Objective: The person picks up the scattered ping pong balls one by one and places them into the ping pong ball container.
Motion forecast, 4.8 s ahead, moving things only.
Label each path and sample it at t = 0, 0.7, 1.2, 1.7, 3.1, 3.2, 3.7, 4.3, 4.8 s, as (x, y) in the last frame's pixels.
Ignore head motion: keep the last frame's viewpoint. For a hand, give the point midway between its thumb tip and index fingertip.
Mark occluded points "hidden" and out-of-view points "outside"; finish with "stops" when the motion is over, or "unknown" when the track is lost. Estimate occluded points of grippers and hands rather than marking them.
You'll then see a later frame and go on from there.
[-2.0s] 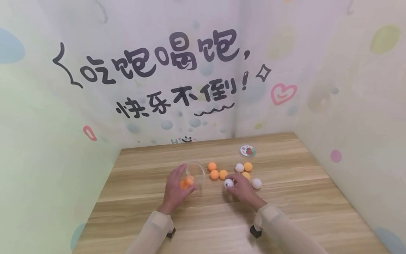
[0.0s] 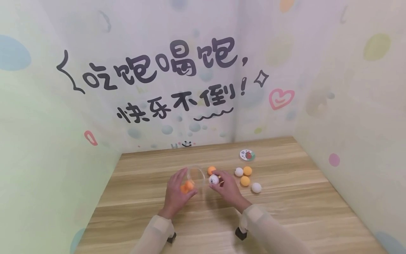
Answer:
white ping pong ball: (214, 180) (209, 179) (207, 178) (205, 179) (201, 181) (201, 181) (197, 183) (186, 189) (190, 186)
right hand: (210, 179) (207, 178) (204, 177) (202, 177) (199, 179) (199, 179) (199, 180) (201, 180) (206, 182)

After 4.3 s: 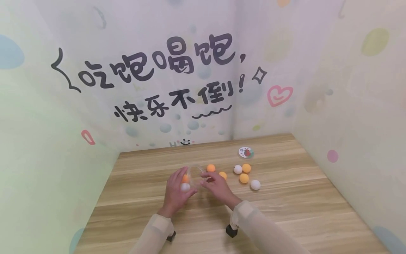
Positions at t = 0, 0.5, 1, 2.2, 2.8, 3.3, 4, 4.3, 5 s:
right hand: (200, 179) (205, 180) (213, 178) (219, 175) (218, 174) (217, 176) (218, 178) (219, 178) (215, 174)

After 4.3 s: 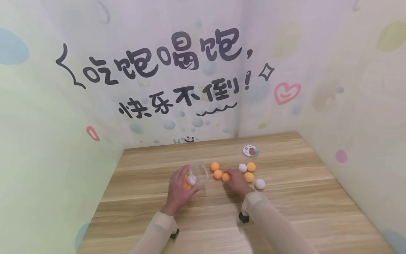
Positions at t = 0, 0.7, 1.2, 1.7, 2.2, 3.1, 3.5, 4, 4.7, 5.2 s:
orange ping pong ball: (226, 176) (222, 174) (215, 170) (208, 170) (204, 173) (202, 176) (202, 177) (194, 184) (187, 186) (186, 186)
right hand: (223, 177) (219, 173) (211, 168) (206, 167) (202, 171) (199, 174) (200, 174) (200, 175) (208, 170) (216, 171)

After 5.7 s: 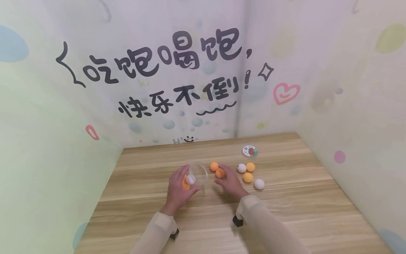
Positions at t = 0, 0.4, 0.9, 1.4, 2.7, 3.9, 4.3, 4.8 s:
orange ping pong ball: (219, 174) (220, 173) (221, 173) (222, 177) (218, 175) (202, 171) stops
right hand: (216, 172) (215, 173) (216, 175) (219, 178) (214, 174) (199, 169) stops

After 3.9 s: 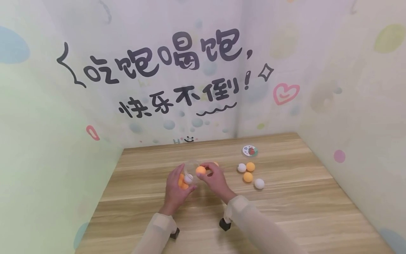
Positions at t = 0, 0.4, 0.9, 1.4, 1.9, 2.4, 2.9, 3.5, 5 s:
orange ping pong ball: (200, 171) (199, 173) (199, 174) (192, 181) (186, 183) stops
right hand: (198, 170) (197, 171) (196, 172) (195, 172) (197, 173) (206, 168) (211, 169) (217, 170) (211, 167)

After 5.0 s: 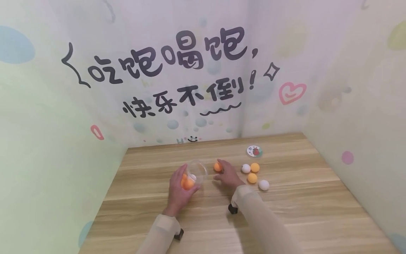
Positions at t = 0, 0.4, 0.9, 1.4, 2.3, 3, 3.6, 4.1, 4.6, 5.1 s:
orange ping pong ball: (218, 167) (218, 167) (218, 173) (218, 175) (220, 180) (217, 173) (211, 169) (207, 170) (203, 172) (203, 174)
right hand: (215, 168) (215, 169) (217, 173) (216, 175) (217, 180) (213, 172) (208, 168) (204, 168) (200, 170) (200, 172)

